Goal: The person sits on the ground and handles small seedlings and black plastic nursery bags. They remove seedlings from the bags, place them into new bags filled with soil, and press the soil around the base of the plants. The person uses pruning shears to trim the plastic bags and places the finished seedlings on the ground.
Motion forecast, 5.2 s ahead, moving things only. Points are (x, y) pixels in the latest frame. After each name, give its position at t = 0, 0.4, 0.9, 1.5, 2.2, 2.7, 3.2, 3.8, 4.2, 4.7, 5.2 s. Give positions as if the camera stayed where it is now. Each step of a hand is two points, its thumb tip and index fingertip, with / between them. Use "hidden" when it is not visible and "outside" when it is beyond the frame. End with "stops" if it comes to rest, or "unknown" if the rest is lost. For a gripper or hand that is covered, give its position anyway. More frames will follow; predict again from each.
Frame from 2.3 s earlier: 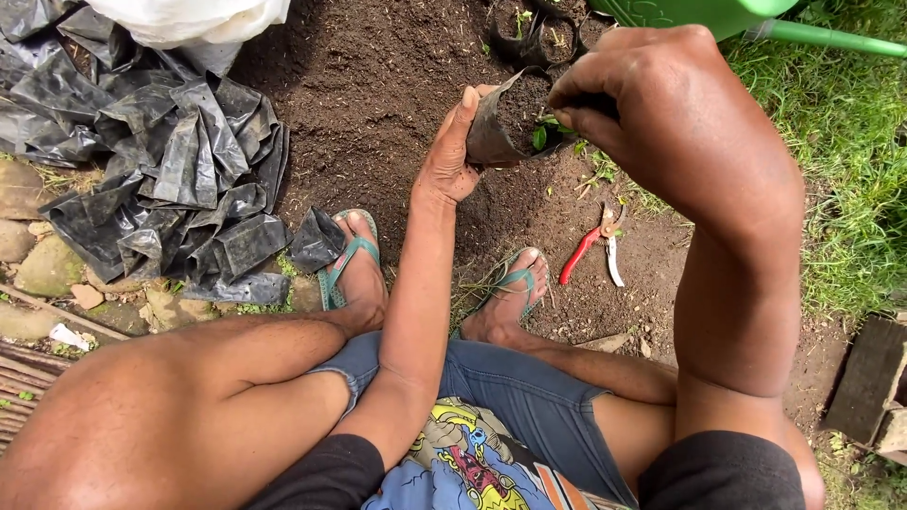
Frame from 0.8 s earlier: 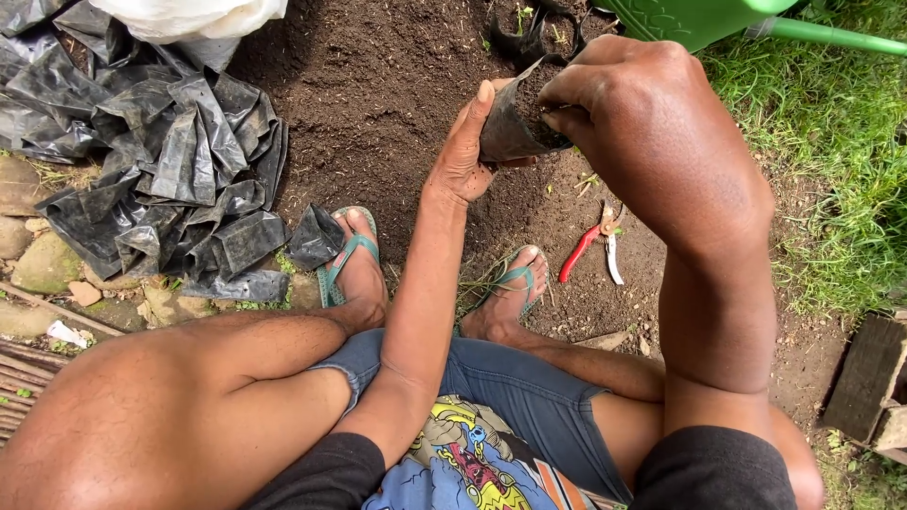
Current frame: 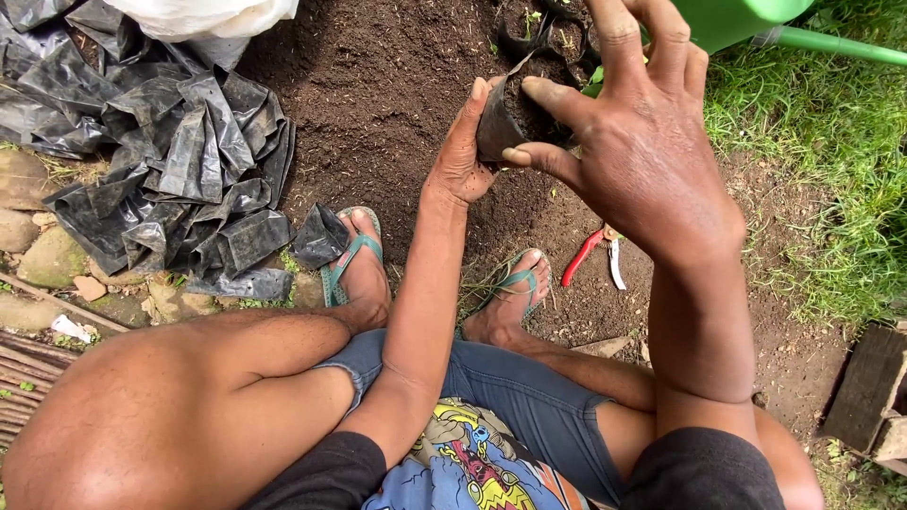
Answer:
black nursery bag with leafy seedling: (516, 113) (525, 114) (511, 111) (473, 107) (552, 135) (589, 152) (603, 142) (607, 146) (622, 148) (607, 147) (590, 162)
left hand: (480, 89)/(520, 77) (487, 88)/(524, 80) (470, 77)/(507, 73) (449, 78)/(501, 89) (533, 98)/(557, 120) (529, 123)/(561, 104) (540, 105)/(577, 96) (561, 109)/(593, 106) (581, 111)/(605, 103) (582, 110)/(605, 101) (571, 124)/(594, 122)
right hand: (511, 167)/(534, 99) (522, 182)/(540, 98) (700, 79)/(726, 49) (575, 210)/(575, 183) (509, 170)/(566, 118) (539, 157)/(629, 122) (546, 162)/(667, 96) (549, 167)/(694, 116) (563, 189)/(710, 112) (607, 211)/(662, 107) (623, 217)/(632, 125)

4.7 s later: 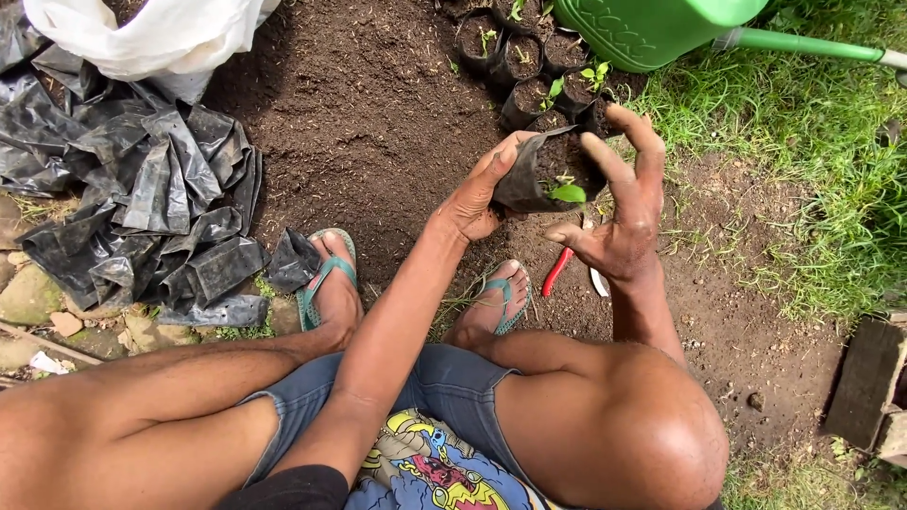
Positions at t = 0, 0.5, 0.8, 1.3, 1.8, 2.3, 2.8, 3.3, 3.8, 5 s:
black nursery bag with leafy seedling: (550, 171) (538, 185) (539, 192) (529, 190) (531, 182) (524, 182) (539, 118) (517, 141) (535, 145) (439, 119)
left hand: (520, 138)/(546, 126) (512, 151)/(541, 145) (524, 155)/(544, 176) (507, 164)/(525, 174) (505, 157)/(527, 200) (502, 155)/(525, 200) (473, 137)/(517, 97) (469, 128)/(523, 124) (480, 127)/(524, 122) (385, 107)/(434, 102)
right hand: (540, 240)/(584, 137) (552, 248)/(551, 158) (555, 252)/(532, 171) (559, 263)/(561, 196) (534, 264)/(538, 201) (539, 240)/(543, 196) (558, 176)/(569, 154) (537, 207)/(545, 160) (542, 219)/(552, 147) (471, 195)/(484, 177)

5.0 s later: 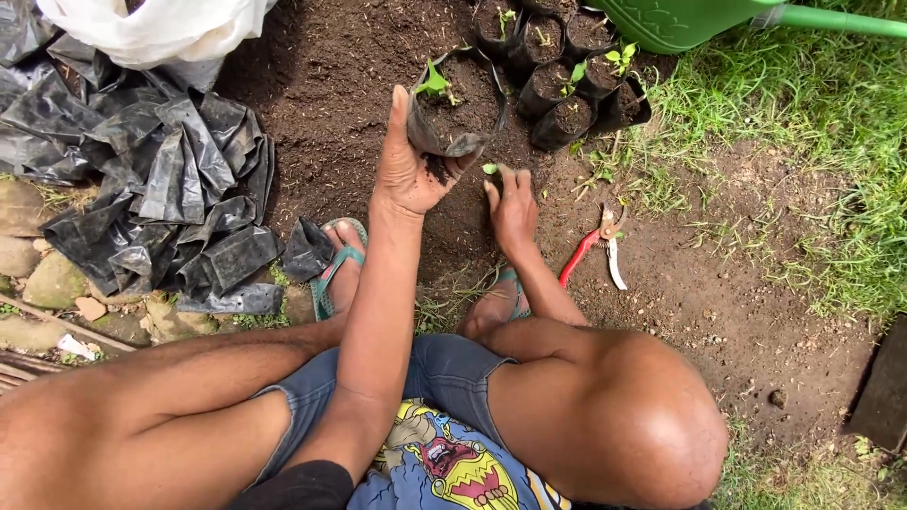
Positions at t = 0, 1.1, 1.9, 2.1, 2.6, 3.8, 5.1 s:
black nursery bag with leafy seedling: (455, 106) (462, 115) (494, 130) (496, 130) (498, 126) (506, 130) (496, 182)
left hand: (398, 94)/(450, 87) (407, 100)/(453, 94) (448, 115)/(491, 106) (449, 116)/(494, 106) (451, 108)/(500, 105) (461, 109)/(507, 104) (463, 138)/(498, 141)
right hand: (488, 183)/(501, 165) (452, 208)/(458, 207) (523, 129)/(510, 117) (521, 128)/(506, 114) (560, 175)/(528, 86) (593, 160)/(544, 102) (504, 234)/(524, 134)

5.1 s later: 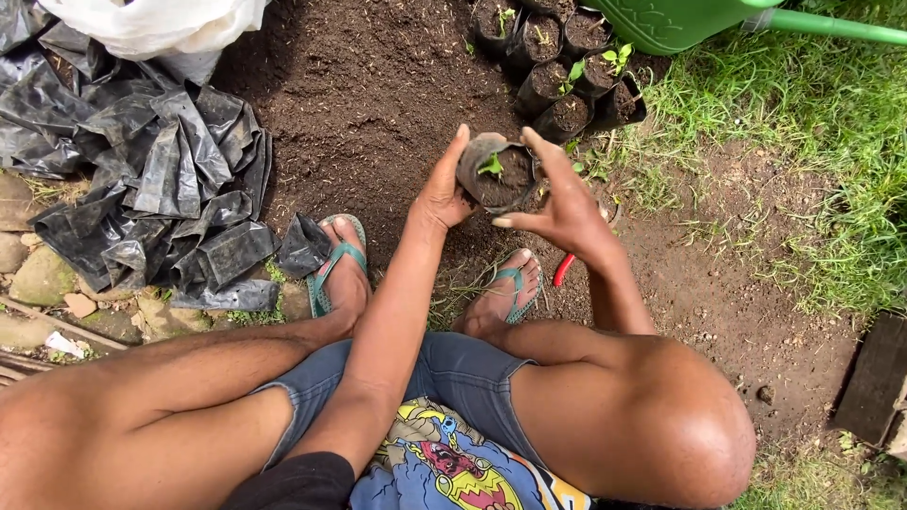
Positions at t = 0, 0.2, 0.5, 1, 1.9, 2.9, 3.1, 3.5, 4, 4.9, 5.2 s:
black nursery bag with leafy seedling: (497, 174) (511, 179) (510, 187) (538, 151) outside outside outside outside outside hidden hidden
black nursery bag with bare cutting: (622, 103) (622, 103) (622, 103) (622, 103) (622, 103) (622, 103) (622, 103) (620, 101) (657, 103) (553, 177) (541, 174)
left hand: (465, 130)/(499, 135) (487, 142)/(513, 154) (493, 145)/(514, 156) (518, 139)/(526, 118) outside (480, 2)/outside outside (485, 45)/(491, 31) (520, 153)/(527, 149) (521, 135)/(551, 138) (513, 138)/(542, 142)
right hand: (506, 225)/(526, 127) (475, 210)/(511, 150) (477, 211)/(512, 154) (492, 177)/(525, 131) (537, 176)/(552, 144) (632, 144)/(632, 137) (659, 124)/(659, 101) (641, 113)/(639, 100) (675, 106)/(673, 104) (599, 176)/(596, 182) (580, 169)/(583, 174)

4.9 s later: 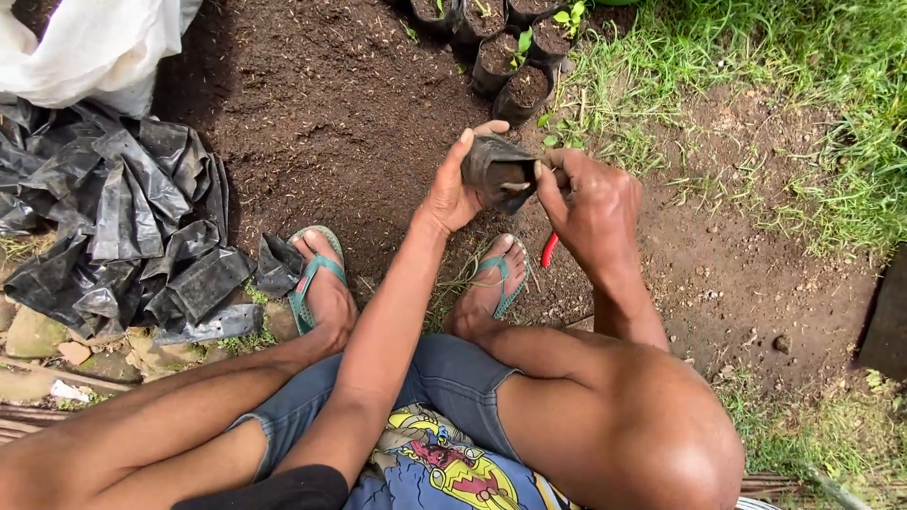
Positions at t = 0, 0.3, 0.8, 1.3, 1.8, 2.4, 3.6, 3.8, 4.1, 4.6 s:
black nursery bag with bare cutting: (500, 173) (490, 170) (478, 172) (463, 174) (460, 154) stops
bare stem cutting: (514, 186) (506, 176) (496, 179) (486, 185) (460, 169) (463, 150) (460, 151) (481, 146) (474, 146) (484, 152)
left hand: (467, 128)/(503, 124) (462, 131)/(497, 129) (453, 130)/(486, 131) (443, 128)/(476, 119) (428, 119)/(456, 113) (425, 117)/(455, 104) (430, 122)/(463, 115) (428, 121)/(463, 113) (427, 123)/(465, 138) (430, 123)/(459, 131)
right hand: (550, 165)/(549, 171) (531, 158)/(536, 163) (523, 165)/(524, 173) (489, 149)/(495, 147) (458, 167)/(465, 157) (480, 153)/(494, 145) (462, 159)/(468, 136) (449, 167)/(457, 132) (457, 230)/(433, 127) (450, 216)/(434, 149)

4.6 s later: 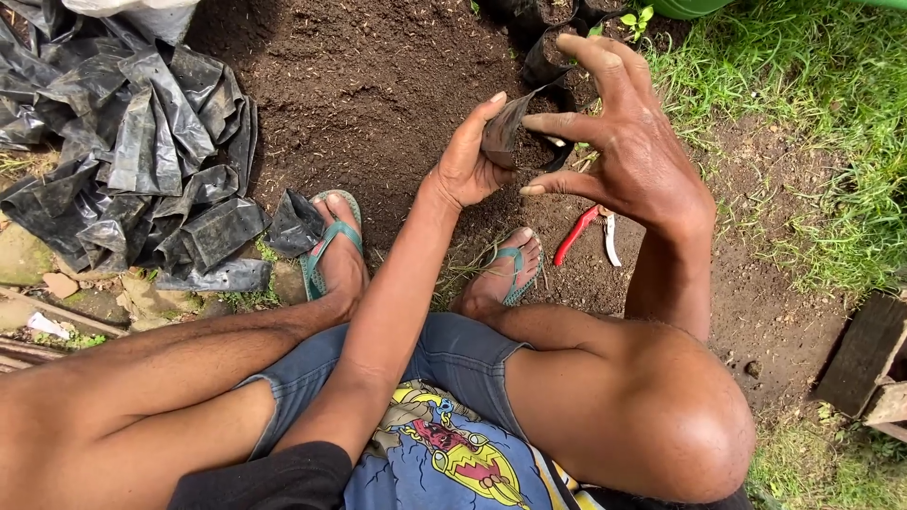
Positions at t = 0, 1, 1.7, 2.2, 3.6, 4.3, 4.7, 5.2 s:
black nursery bag with bare cutting: (529, 130) (529, 117) (434, 68) (378, 72) (493, 96) (503, 104) (506, 105) (513, 106)
bare stem cutting: (551, 139) (550, 127) (440, 79) (385, 87) (510, 104) (517, 115) (522, 117) (523, 121)
left hand: (504, 100)/(527, 114) (482, 135)/(533, 71) (380, 73)/(451, 46) (326, 61)/(392, 37) (449, 66)/(495, 72) (458, 69)/(507, 78) (462, 72)/(514, 81) (468, 75)/(512, 78)
right hand: (531, 197)/(525, 126) (546, 168)/(554, 100) (497, 127)/(497, 113) (395, 176)/(392, 137) outside/(540, 7) outside/(491, 6) (501, 34)/(483, 22) (625, 114)/(546, 77)

